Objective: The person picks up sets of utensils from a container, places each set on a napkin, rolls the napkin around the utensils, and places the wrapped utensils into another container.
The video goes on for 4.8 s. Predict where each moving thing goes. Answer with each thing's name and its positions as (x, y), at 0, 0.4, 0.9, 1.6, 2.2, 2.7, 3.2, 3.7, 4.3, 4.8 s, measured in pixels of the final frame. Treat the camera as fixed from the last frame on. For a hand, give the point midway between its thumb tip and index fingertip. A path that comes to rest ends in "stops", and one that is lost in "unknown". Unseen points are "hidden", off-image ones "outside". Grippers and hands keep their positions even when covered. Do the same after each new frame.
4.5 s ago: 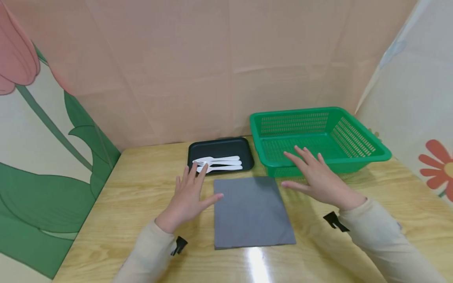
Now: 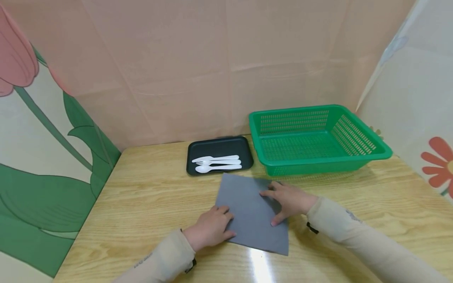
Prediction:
gray napkin: (251, 211) (250, 211) (251, 212) (252, 214) (254, 215) (256, 217) stops
right hand: (274, 210) (276, 211) (278, 211) (279, 213) (282, 219) (284, 220) stops

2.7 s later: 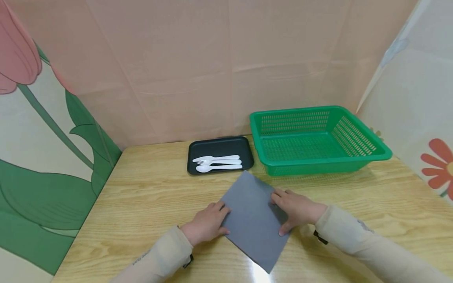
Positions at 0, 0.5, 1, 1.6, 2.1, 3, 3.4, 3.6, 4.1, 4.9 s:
right hand: (284, 220) (285, 223) (286, 224) (286, 223) (286, 223) (283, 215) (277, 204) (274, 200) (266, 192) (255, 185)

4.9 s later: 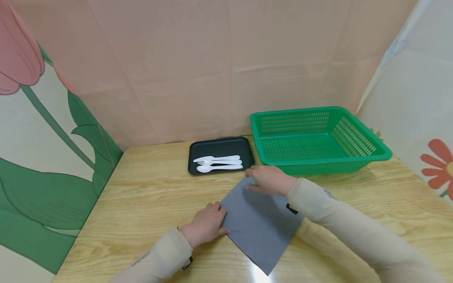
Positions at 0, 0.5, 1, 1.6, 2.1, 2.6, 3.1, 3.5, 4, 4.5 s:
right hand: (256, 185) (250, 181) (245, 178) (241, 172) (238, 169) (236, 168) stops

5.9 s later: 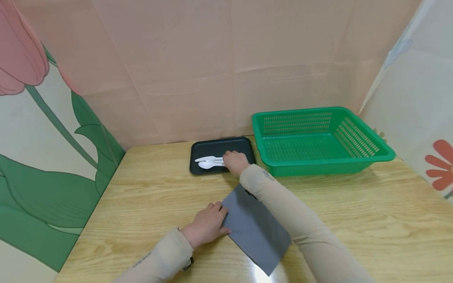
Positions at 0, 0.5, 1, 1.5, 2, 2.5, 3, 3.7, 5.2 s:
white plastic spoon: (220, 164) (220, 162) (220, 161) (220, 159) (220, 158) (222, 158) (223, 156) (225, 154) (229, 156)
right hand: (235, 163) (234, 161) (235, 159) (235, 157) (235, 157) (236, 156) (237, 155) (239, 154) (244, 156)

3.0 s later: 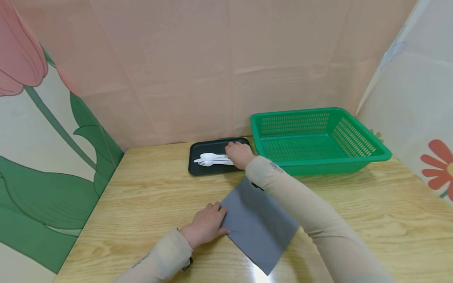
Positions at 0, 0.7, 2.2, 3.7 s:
right hand: (236, 156) (238, 154) (243, 156) (245, 161)

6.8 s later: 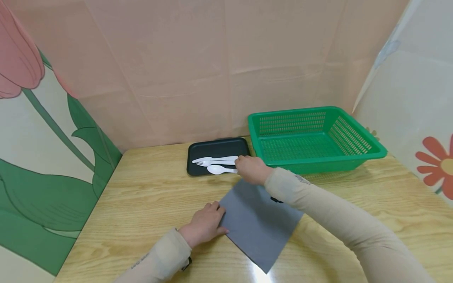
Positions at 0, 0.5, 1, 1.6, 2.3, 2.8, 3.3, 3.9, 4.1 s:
white plastic spoon: (230, 171) (231, 172) (232, 173) (234, 175) (236, 177) (238, 180) (241, 181) (243, 183) (244, 184)
right hand: (247, 171) (248, 172) (249, 174) (250, 175) (252, 179) (255, 181) (258, 183) (260, 186) (261, 187)

